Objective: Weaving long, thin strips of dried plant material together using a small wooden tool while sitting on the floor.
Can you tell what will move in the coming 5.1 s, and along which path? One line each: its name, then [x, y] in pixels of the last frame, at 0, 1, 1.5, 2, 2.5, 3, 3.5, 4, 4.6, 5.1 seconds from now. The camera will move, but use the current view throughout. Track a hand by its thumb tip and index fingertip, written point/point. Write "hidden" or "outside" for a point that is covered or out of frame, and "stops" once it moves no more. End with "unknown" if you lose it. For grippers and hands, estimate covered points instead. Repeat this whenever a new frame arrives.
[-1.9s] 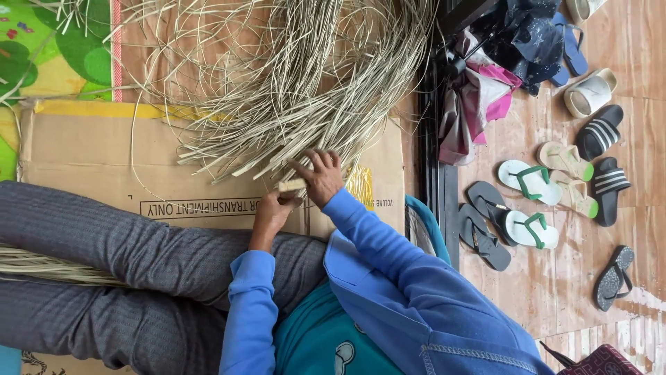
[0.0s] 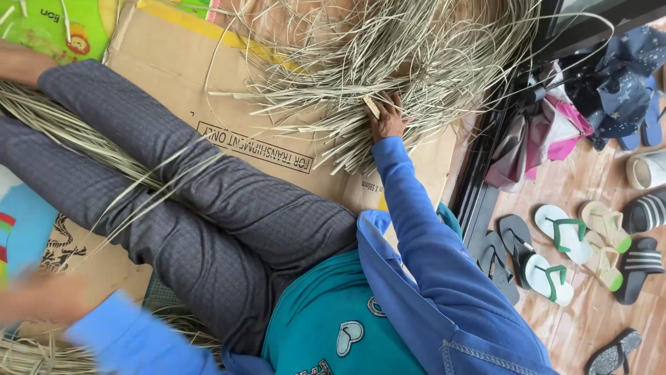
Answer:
small flat wooden stick tool: [371, 106] [376, 110] [406, 86] [307, 203] [313, 111] [264, 218] [289, 191] [568, 133] [572, 154] [290, 142]
few long dried plant strips: [156, 190] hidden hidden [9, 286] outside [108, 207] [239, 218] [374, 151] [294, 217] [249, 167]
right hand: [362, 107]/[370, 100] [365, 107]/[369, 105] [399, 91]/[403, 94] [299, 177]/[272, 157] [320, 109]/[306, 84] [256, 228]/[233, 215] [255, 206]/[245, 219] [557, 92]/[548, 96] [599, 166]/[650, 160] [275, 140]/[279, 126]

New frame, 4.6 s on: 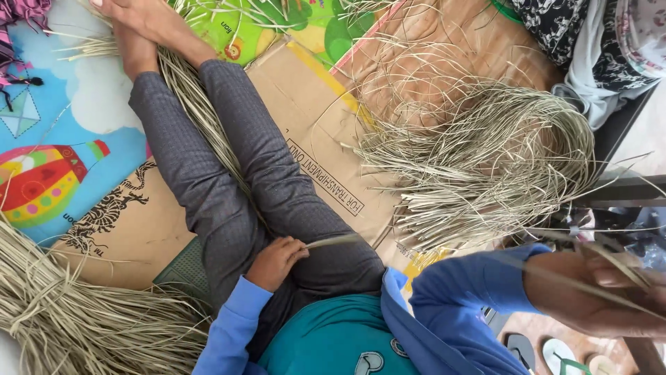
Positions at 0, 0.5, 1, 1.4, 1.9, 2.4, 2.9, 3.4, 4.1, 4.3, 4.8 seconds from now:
small flat wooden stick tool: [616, 266] [348, 183] [339, 191] [332, 185] [327, 188] [335, 183] [339, 179] [337, 184] [361, 177] [354, 181] [346, 183]
few long dried plant strips: [349, 240] [309, 187] [276, 146] [285, 152] [285, 151] [304, 153] [342, 133] [319, 191] [337, 180] [326, 183] [328, 185]
left hand: [306, 255]/[305, 253] [310, 205]/[317, 201] [306, 180]/[304, 173] [307, 189]/[304, 180] [308, 189]/[305, 183] [306, 192]/[310, 191] [311, 197]/[315, 201] [323, 210]/[321, 209] [316, 221]/[316, 220] [318, 219]/[319, 221] [312, 222]/[313, 227]
right hand: [639, 280]/outside [338, 175]/[344, 167] [315, 197]/[321, 189] [313, 201]/[314, 204] [318, 198]/[318, 206] [316, 192]/[319, 203] [314, 185]/[319, 187] [319, 191]/[323, 199] [341, 182]/[339, 186] [334, 184]/[333, 196] [323, 193]/[326, 200]

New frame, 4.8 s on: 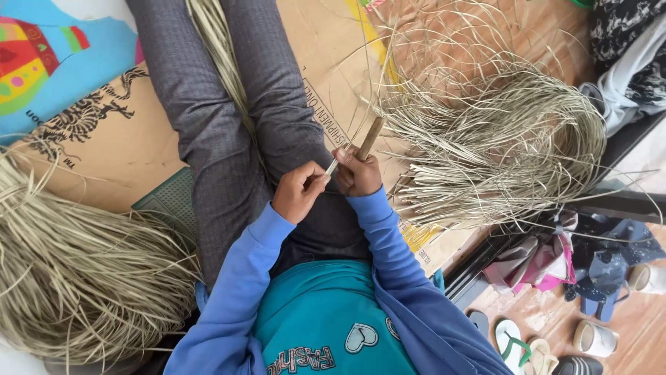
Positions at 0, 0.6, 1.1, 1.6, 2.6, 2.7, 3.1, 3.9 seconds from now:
small flat wooden stick tool: [367, 143] [492, 140] [382, 164] [381, 160] [331, 159] [326, 155] [340, 114] [356, 140]
few long dried plant strips: [349, 141] [362, 162] [353, 125] [340, 148] [314, 128] [290, 97] [330, 149] [324, 167]
left hand: [325, 178]/[325, 183] [305, 197]/[309, 196] [310, 189]/[309, 189] [315, 190]/[313, 186] [322, 188]/[324, 192] [321, 187]/[323, 192] [330, 185]/[324, 201] [314, 197]/[312, 212]
right hand: [341, 148]/[342, 157] [478, 145]/[499, 145] [374, 154]/[354, 151] [366, 157]/[346, 161] [322, 169]/[339, 181] [320, 166]/[335, 181] [330, 127]/[343, 147] [346, 142]/[332, 145]

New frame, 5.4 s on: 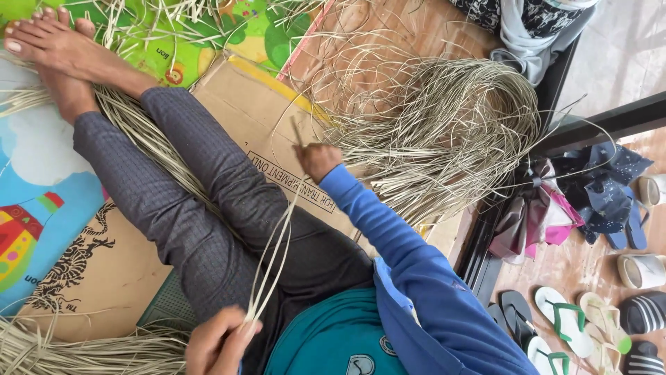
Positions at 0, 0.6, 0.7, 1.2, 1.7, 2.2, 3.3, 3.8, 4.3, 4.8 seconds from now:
small flat wooden stick tool: [299, 141] [277, 234] [267, 234] [267, 244] [266, 227] [259, 237] [351, 175] [272, 231] [266, 232] [267, 225]
few long dried plant strips: [276, 245] [279, 262] [272, 264] [267, 255] [278, 211] [272, 204] [260, 249] [259, 270] [261, 262] [267, 263]
left hand: [252, 327]/[257, 332] [279, 272]/[280, 268] [275, 272]/[274, 269] [275, 257]/[277, 263] [272, 255]/[281, 259] [280, 257]/[286, 268] [245, 281]/[247, 311] [247, 285]/[247, 313] [254, 271]/[249, 298] [261, 274]/[255, 306]
right hand: [295, 147]/[311, 161] [266, 245]/[281, 248] [262, 252]/[280, 249] [252, 253]/[279, 242] [259, 245]/[285, 243] [256, 246]/[279, 247] [342, 183]/[309, 199] [254, 242]/[275, 253] [251, 252]/[280, 252] [258, 237]/[287, 241]

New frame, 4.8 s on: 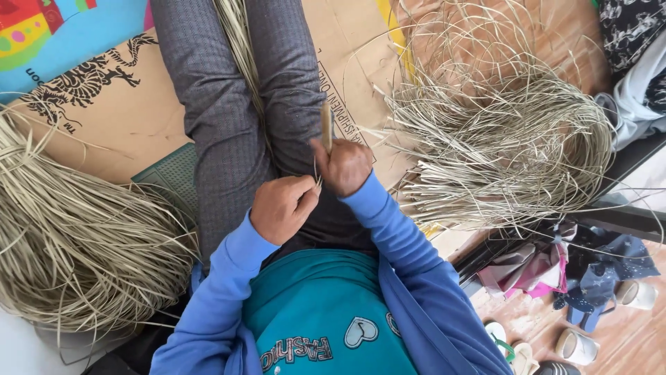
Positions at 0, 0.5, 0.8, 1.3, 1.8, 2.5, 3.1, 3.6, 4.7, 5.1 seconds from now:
small flat wooden stick tool: [327, 133] [417, 106] [388, 162] [331, 148] [367, 96] [332, 126] [392, 122] [355, 116] [301, 163] [307, 167]
few long dried plant strips: [316, 172] [303, 171] [322, 166] [298, 142] [287, 174] [308, 150] [302, 147] [308, 158] [286, 123] [277, 134]
left hand: [315, 180]/[295, 208] [267, 211]/[250, 240] [308, 186]/[286, 218] [313, 182]/[294, 211] [248, 264]/[242, 278] [315, 198]/[295, 227] [296, 190]/[278, 217] [307, 216]/[282, 245] [285, 173]/[289, 189] [266, 169]/[259, 181]
right hand: [314, 140]/[336, 160] [407, 96]/[404, 110] [382, 153]/[345, 166] [311, 152]/[325, 175] [358, 98]/[360, 120] [313, 130]/[331, 157] [377, 115]/[355, 126] [333, 115]/[347, 145] [305, 174]/[301, 188] [316, 170]/[320, 200]

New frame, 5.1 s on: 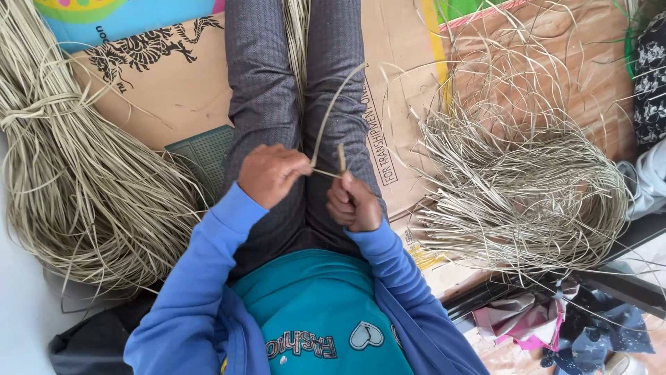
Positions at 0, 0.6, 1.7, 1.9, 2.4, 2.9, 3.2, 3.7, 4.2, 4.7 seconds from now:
small flat wooden stick tool: [342, 167] [363, 162] [365, 178] [408, 180] [322, 154] [311, 178] [353, 184] [386, 176] [317, 165] [342, 186]
few long dried plant strips: [323, 130] [324, 120] [332, 174] [337, 173] [360, 176] [341, 203] [337, 199] [364, 178] [348, 167] [332, 199]
left hand: [305, 160]/[296, 170] [286, 163]/[286, 159] [271, 150]/[268, 156] [248, 142]/[248, 146] [303, 177]/[306, 184] [308, 185]/[305, 188] [285, 171]/[283, 174] [289, 176]/[288, 184] [313, 179]/[310, 188] [285, 171]/[282, 174]
right hand: [351, 171]/[348, 200] [373, 173]/[357, 189] [372, 177]/[372, 206] [413, 194]/[417, 178] [327, 167]/[319, 173] [325, 180]/[330, 207] [363, 187]/[367, 213] [399, 163]/[376, 172] [326, 173]/[320, 188] [351, 191]/[357, 216]

